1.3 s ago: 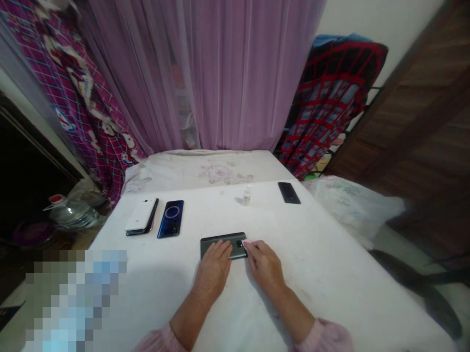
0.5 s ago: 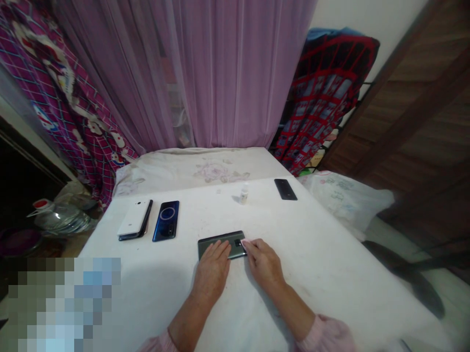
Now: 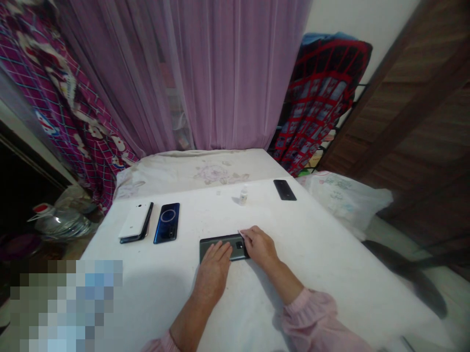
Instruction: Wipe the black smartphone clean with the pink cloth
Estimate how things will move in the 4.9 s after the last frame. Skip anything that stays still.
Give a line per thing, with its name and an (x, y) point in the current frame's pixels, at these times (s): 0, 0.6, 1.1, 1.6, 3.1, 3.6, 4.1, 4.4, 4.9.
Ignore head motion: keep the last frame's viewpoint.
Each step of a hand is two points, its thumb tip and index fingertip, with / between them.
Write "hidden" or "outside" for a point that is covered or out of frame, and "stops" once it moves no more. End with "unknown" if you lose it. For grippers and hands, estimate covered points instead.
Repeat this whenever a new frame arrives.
pink cloth: (242, 234) (243, 252) (233, 237) (229, 235) (233, 237) (234, 237) (235, 245) (231, 234) (234, 241)
right hand: (245, 235)/(239, 232) (247, 258)/(237, 252) (237, 243)/(230, 240) (232, 238)/(226, 238) (237, 241)/(230, 237) (238, 242)/(230, 237) (242, 250)/(234, 248) (235, 238)/(228, 236) (240, 245)/(232, 244)

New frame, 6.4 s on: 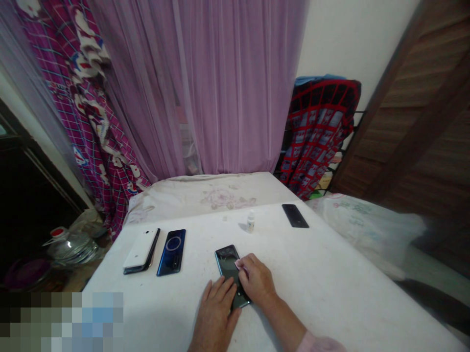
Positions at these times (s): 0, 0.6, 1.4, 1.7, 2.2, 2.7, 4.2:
pink cloth: (239, 264) (244, 278) (243, 272) (239, 264) (239, 264) (245, 277) (241, 279)
right hand: (245, 269)/(237, 266) (251, 284)/(244, 282) (248, 278)/(241, 275) (244, 268)/(238, 266) (245, 269)/(238, 266) (250, 282)/(244, 280) (246, 284)/(239, 284)

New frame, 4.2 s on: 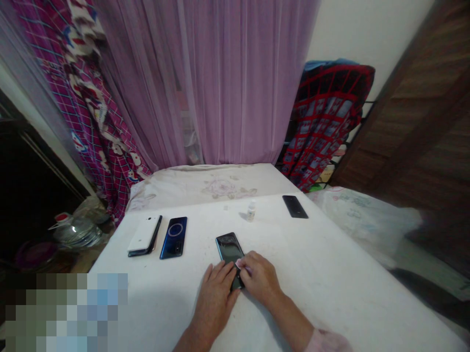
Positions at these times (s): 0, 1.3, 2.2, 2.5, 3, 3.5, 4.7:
pink cloth: (240, 263) (235, 259) (230, 255) (227, 248) (229, 260) (246, 258) (261, 256)
left hand: (233, 287)/(238, 268) (231, 289)/(235, 273) (231, 288)/(236, 275) (231, 289)/(235, 275) (230, 289)/(233, 283) (228, 290)/(223, 262) (224, 266)/(222, 248)
right hand: (246, 268)/(238, 268) (239, 264)/(231, 263) (235, 258)/(227, 257) (233, 252)/(226, 251) (234, 264)/(226, 264) (242, 254)/(242, 255) (260, 248)/(257, 242)

